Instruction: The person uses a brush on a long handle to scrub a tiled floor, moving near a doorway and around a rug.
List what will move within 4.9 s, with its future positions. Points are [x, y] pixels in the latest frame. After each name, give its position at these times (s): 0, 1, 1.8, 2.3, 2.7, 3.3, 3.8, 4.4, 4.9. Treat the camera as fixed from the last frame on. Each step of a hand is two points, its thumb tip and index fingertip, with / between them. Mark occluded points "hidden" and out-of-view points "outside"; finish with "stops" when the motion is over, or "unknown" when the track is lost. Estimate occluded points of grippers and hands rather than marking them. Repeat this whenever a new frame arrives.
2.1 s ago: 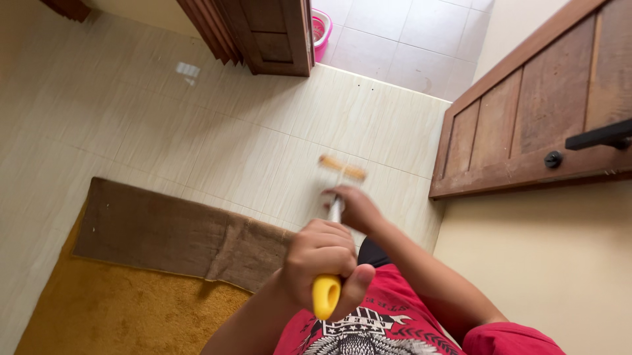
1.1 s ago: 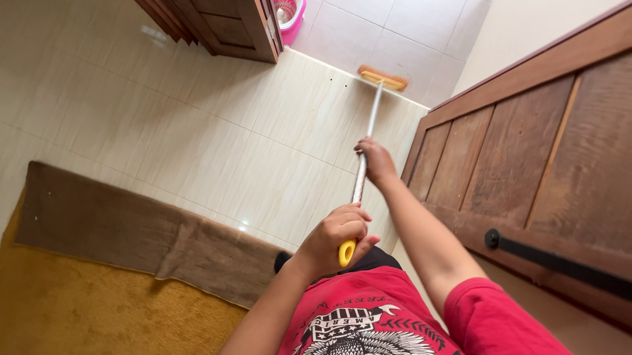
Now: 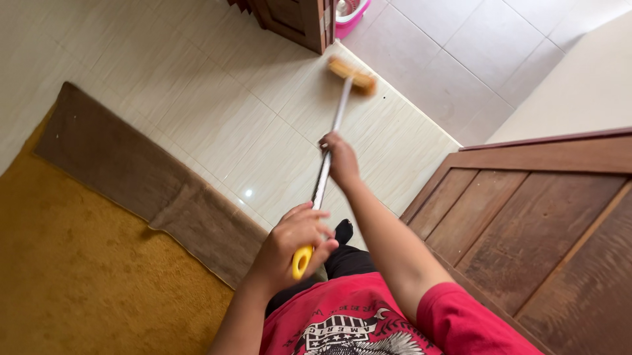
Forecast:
long-handled scrub brush with yellow grip: [325, 170] [313, 198] [268, 249] outside [248, 339] outside outside outside outside
left hand: [333, 243]/[318, 246] [341, 268]/[313, 280] [261, 335]/[239, 326] outside outside outside outside outside outside
right hand: [326, 150]/[321, 143] [308, 177]/[303, 172] [271, 216]/[271, 206] [201, 340]/[195, 329] [265, 287]/[264, 282] outside outside outside [167, 312]/[171, 297]

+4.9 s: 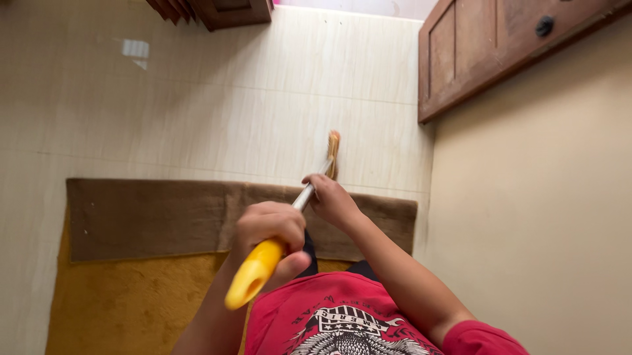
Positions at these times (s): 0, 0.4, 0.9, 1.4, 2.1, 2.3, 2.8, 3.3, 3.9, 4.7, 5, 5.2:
long-handled scrub brush with yellow grip: [304, 196] [250, 199] [258, 167] [280, 111] [300, 50] [311, 55] [328, 30] [268, 73] [254, 64] [119, 83] [179, 74] [208, 57]
left hand: [313, 260]/[292, 251] [238, 236]/[232, 223] [256, 181]/[237, 182] [302, 75]/[280, 81] [329, 3]/[311, 6] [357, 24]/[332, 25] [357, 28]/[338, 36] outside/[285, 19] [243, 73]/[225, 73] [125, 80]/[93, 78] [154, 78]/[126, 76] [179, 66]/[157, 66]
right hand: [311, 199]/[306, 184] [267, 203]/[264, 197] [269, 182]/[262, 178] [281, 148]/[275, 143] [294, 85]/[293, 86] [301, 84]/[300, 85] [318, 46]/[320, 37] [263, 128]/[254, 130] [267, 79]/[262, 77] [139, 118]/[139, 116] [203, 93]/[199, 87] [232, 66]/[229, 63]

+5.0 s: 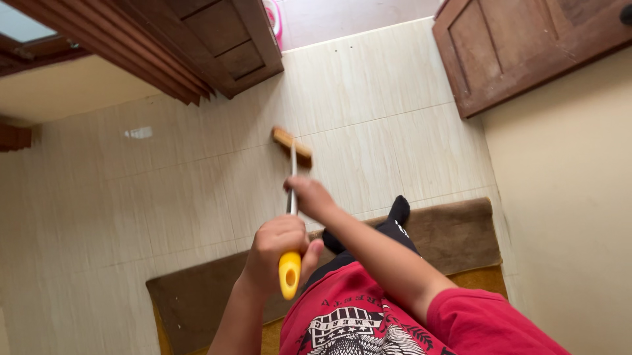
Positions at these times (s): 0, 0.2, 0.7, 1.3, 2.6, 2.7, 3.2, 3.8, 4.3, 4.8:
long-handled scrub brush with yellow grip: [292, 199] [312, 171] [395, 216] [431, 201] outside outside outside outside [306, 6] [321, 6]
left hand: [319, 242]/[298, 254] [333, 219]/[316, 229] [430, 299]/[400, 271] [473, 280]/[463, 258] outside outside outside outside [333, 6]/outside outside
right hand: [293, 192]/[288, 188] [310, 155]/[306, 154] [382, 204]/[375, 193] [412, 190]/[405, 187] [398, 8]/[399, 10] [388, 26]/[388, 28] [353, 28]/[354, 19] [341, 42]/[336, 28] [304, 30]/[300, 29] [322, 51]/[323, 32]

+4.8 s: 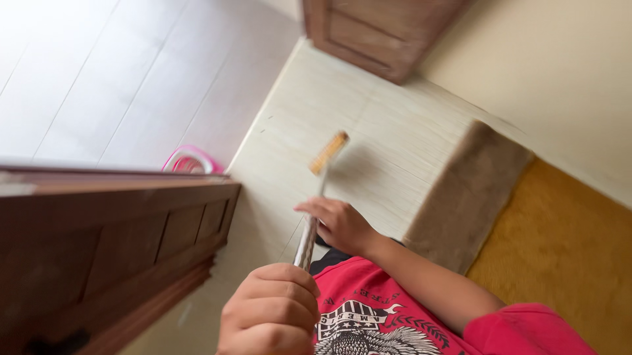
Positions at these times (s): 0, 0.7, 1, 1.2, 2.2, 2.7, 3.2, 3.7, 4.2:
long-handled scrub brush with yellow grip: [309, 235] [449, 293] [479, 317] [508, 350] [371, 239] [393, 179] [353, 82] [292, 14] [345, 38]
left hand: [323, 345]/[306, 332] outside outside outside outside/[438, 340] [392, 204]/[364, 209] [396, 83]/[366, 85] outside outside
right hand: [311, 219]/[299, 207] [413, 270]/[406, 255] [425, 276]/[424, 268] [451, 296]/[451, 287] [350, 217]/[344, 206] [396, 182]/[391, 171] [346, 94]/[340, 93] [279, 50]/[277, 45] [336, 79]/[337, 77]

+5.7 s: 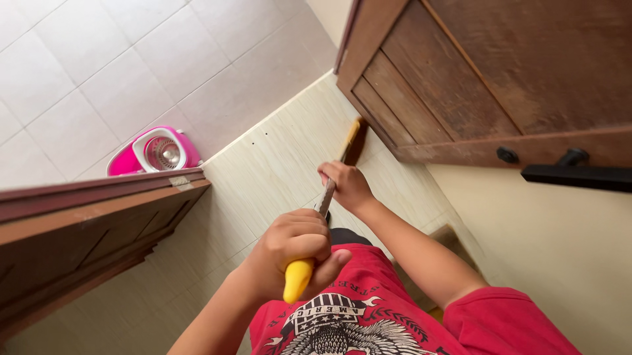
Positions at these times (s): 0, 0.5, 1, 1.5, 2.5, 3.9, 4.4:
long-handled scrub brush with yellow grip: [328, 195] [295, 205] outside outside outside outside [269, 343]
left hand: [344, 252]/[308, 260] [345, 323]/[315, 302] outside outside [308, 335]/[307, 345] [305, 298]/[301, 303] [271, 298]/[259, 298]
right hand: [323, 176]/[322, 173] [282, 161]/[284, 158] [235, 344]/[207, 329] outside outside outside outside

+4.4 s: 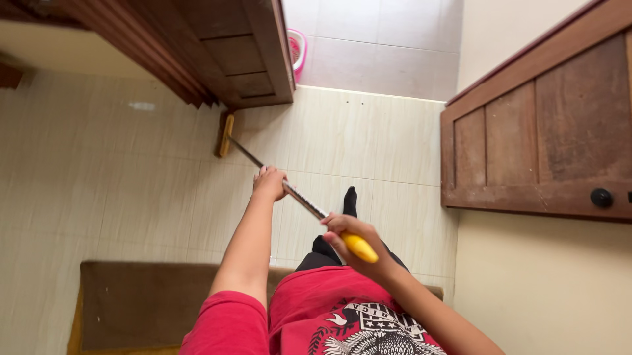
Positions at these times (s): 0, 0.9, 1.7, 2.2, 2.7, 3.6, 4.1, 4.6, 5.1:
long-handled scrub brush with yellow grip: [296, 195] [381, 161] [524, 93] [387, 164] [405, 161] [389, 300] [381, 302] [530, 340] outside
left hand: [298, 188]/[287, 182] [374, 157]/[359, 158] [491, 118]/[466, 125] [371, 183]/[359, 193] [399, 155]/[390, 169] [387, 272]/[381, 282] [375, 253]/[368, 259] [476, 296]/[472, 291] [533, 347]/[517, 338]
right hand: [328, 235]/[334, 234] [445, 199]/[444, 201] outside [470, 99]/[467, 108] [444, 181]/[466, 172] [442, 349]/[464, 345] outside outside outside

